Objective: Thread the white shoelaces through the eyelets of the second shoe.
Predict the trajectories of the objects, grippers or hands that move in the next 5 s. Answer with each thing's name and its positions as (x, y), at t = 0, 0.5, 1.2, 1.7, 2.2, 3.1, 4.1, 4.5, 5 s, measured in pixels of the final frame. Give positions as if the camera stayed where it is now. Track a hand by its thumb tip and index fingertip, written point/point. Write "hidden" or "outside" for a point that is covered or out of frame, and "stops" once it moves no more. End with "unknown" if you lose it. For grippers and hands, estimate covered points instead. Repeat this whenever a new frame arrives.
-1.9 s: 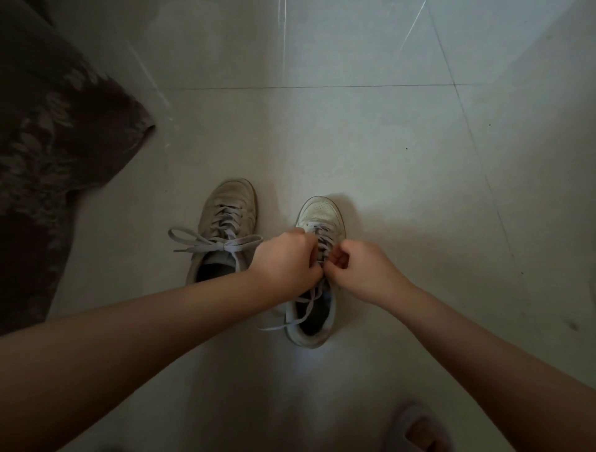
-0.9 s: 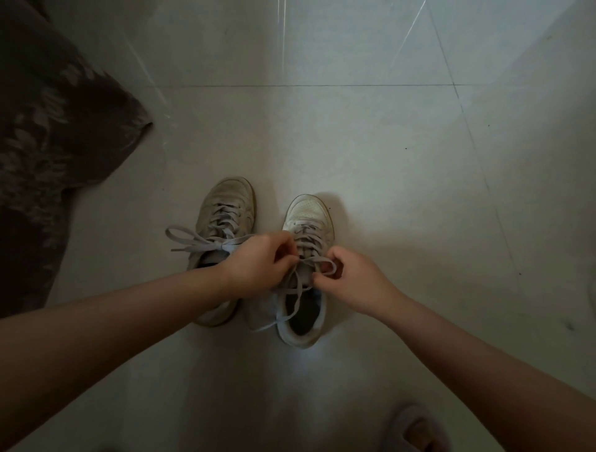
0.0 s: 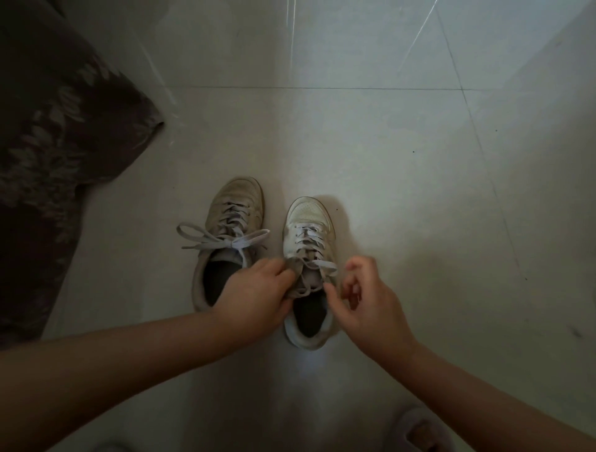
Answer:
white shoelace: (310, 265) (310, 263) (315, 265) (323, 253) (327, 248) (330, 240) (327, 226) stops
left hand: (297, 297)/(287, 292) (319, 288)/(310, 292) (313, 262)/(294, 255) (297, 208)/(287, 219) (327, 236)/(294, 261) (330, 217)/(315, 218) (279, 188)/(285, 197) (315, 227)/(321, 200) (311, 234)/(323, 197)
right hand: (324, 287)/(340, 276) (310, 277)/(300, 284) (309, 268)/(314, 290) (365, 228)/(368, 218) (331, 240)/(336, 267) (331, 215)/(319, 220) (384, 226)/(362, 237) (327, 253)/(336, 224) (342, 224)/(345, 220)

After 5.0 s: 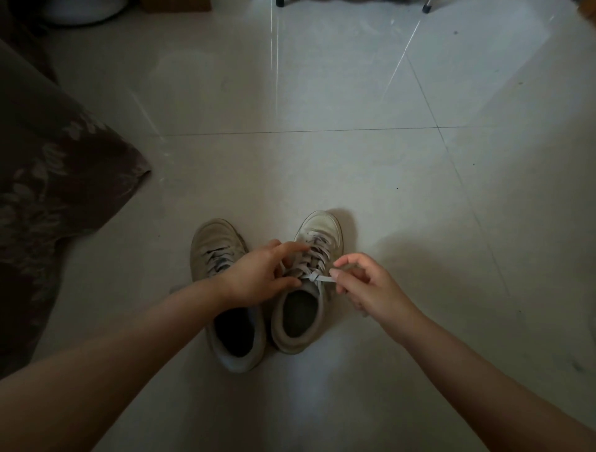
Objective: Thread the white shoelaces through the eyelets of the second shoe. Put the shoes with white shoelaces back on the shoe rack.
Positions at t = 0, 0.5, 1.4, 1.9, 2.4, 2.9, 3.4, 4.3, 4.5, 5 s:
off-white sneaker: (229, 294) (229, 294) (229, 294) (229, 294) (229, 294) (229, 294) (223, 294) (260, 235) (267, 205) hidden
off-white sneaker: (309, 280) (309, 280) (309, 280) (309, 280) (309, 280) (309, 280) (316, 282) (317, 242) (327, 225) hidden
white shoelace: (315, 275) (314, 275) (328, 259) (327, 269) (324, 275) (322, 279) (316, 277) (320, 233) (333, 204) hidden
left hand: (300, 282)/(311, 242) (293, 272)/(289, 269) (321, 272)/(345, 256) (321, 280)/(318, 271) (284, 259)/(276, 272) (279, 266)/(269, 281) (249, 377)/(223, 370) (272, 306)/(264, 315) (254, 306)/(261, 298) unknown
right hand: (331, 271)/(333, 266) (325, 266)/(326, 268) (340, 246)/(354, 273) (325, 269)/(330, 271) (366, 280)/(372, 287) (362, 285)/(369, 295) (295, 361)/(317, 344) (309, 305)/(309, 308) (320, 297)/(321, 295) unknown

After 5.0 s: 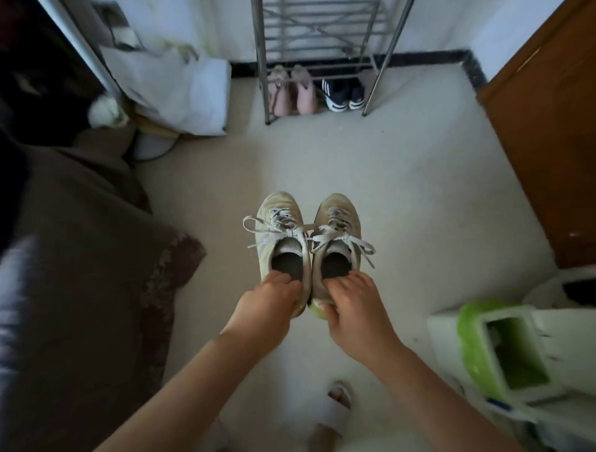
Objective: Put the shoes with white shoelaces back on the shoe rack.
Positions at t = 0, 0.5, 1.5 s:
off-white sneaker: (283, 248) (370, 64) outside
off-white sneaker: (336, 249) (496, 49) outside
white shoelace: (337, 236) outside outside
left hand: (296, 297)/(299, 294) (410, 137)/(414, 132) outside
right hand: (330, 309)/(326, 301) (499, 152)/(514, 138) outside

